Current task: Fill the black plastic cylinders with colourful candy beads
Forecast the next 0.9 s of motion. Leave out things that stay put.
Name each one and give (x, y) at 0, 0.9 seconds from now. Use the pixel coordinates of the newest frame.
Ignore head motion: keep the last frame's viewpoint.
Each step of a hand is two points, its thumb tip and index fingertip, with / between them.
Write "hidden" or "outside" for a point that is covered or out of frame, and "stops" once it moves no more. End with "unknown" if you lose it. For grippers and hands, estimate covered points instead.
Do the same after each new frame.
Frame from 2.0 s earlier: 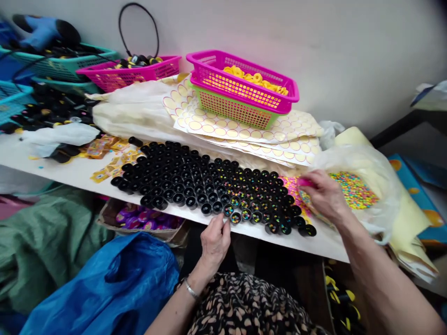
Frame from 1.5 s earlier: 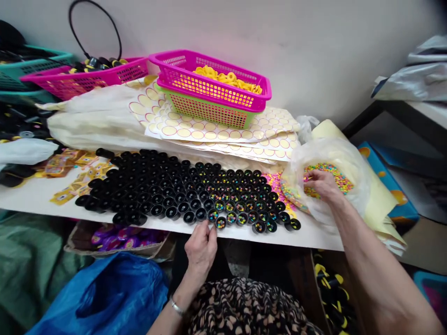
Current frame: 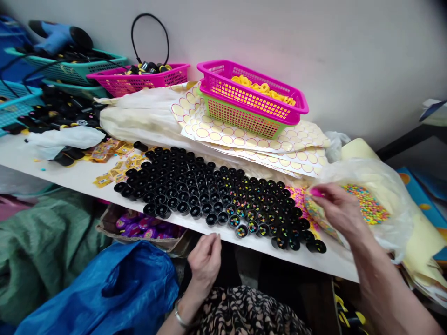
small pink scoop: (317, 193) (297, 202)
left hand: (219, 238)/(219, 234) (208, 228)/(207, 222)
right hand: (313, 195)/(309, 192) (296, 207)/(295, 197)

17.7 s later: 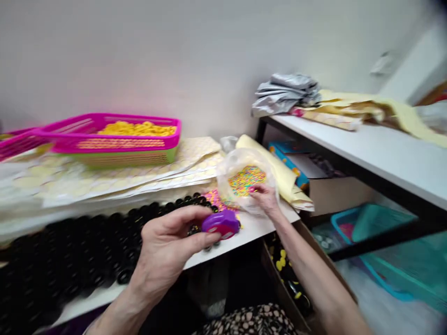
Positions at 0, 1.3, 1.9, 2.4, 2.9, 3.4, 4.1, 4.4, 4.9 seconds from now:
small pink scoop: (253, 190) (216, 213) (236, 193) (236, 189) (169, 248) (125, 281) (152, 240) (162, 225) (234, 186)
right hand: (248, 188)/(249, 188) (218, 216)/(216, 211) (240, 190)/(238, 192) (235, 193)/(236, 187) (171, 255)/(169, 253) (126, 280)/(127, 287) (117, 289)/(124, 288) (162, 229)/(159, 228) (235, 190)/(234, 190)

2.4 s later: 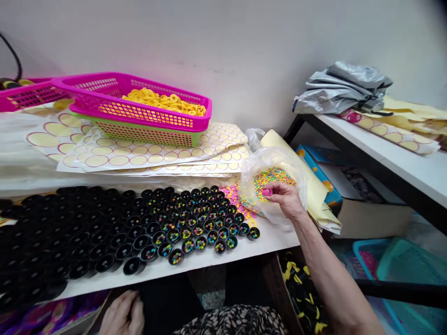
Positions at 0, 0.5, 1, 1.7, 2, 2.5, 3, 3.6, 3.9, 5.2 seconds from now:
small pink scoop: (267, 192) (188, 245) (136, 271) (170, 232) (182, 217) (257, 185) (246, 187) (266, 188) (257, 187) (158, 221)
left hand: (139, 301)/(139, 295) (143, 311)/(141, 303) (138, 283)/(119, 277) (132, 284)/(121, 275) (136, 279)/(120, 273) (138, 271)/(118, 267) (137, 273)/(118, 271) (136, 278)/(116, 277) (136, 278)/(117, 276) (134, 281)/(117, 280)
right hand: (266, 196)/(266, 189) (189, 255)/(187, 251) (138, 271)/(137, 277) (127, 276)/(133, 276) (182, 222)/(179, 220) (257, 189)/(256, 189) (242, 192)/(244, 186) (264, 190)/(264, 189) (255, 190)/(255, 187) (161, 222)/(162, 227)

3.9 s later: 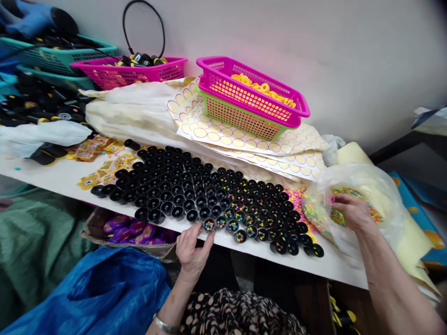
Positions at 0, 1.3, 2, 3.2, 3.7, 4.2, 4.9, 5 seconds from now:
small pink scoop: (333, 199) (243, 195) (336, 199) (219, 199) (218, 199) (230, 190) (340, 198) (339, 202)
right hand: (330, 202)/(331, 199) (246, 197)/(244, 201) (331, 202)/(330, 199) (221, 200)/(222, 205) (220, 199)/(221, 204) (233, 191)/(230, 195) (335, 200)/(331, 199) (339, 208)/(334, 208)

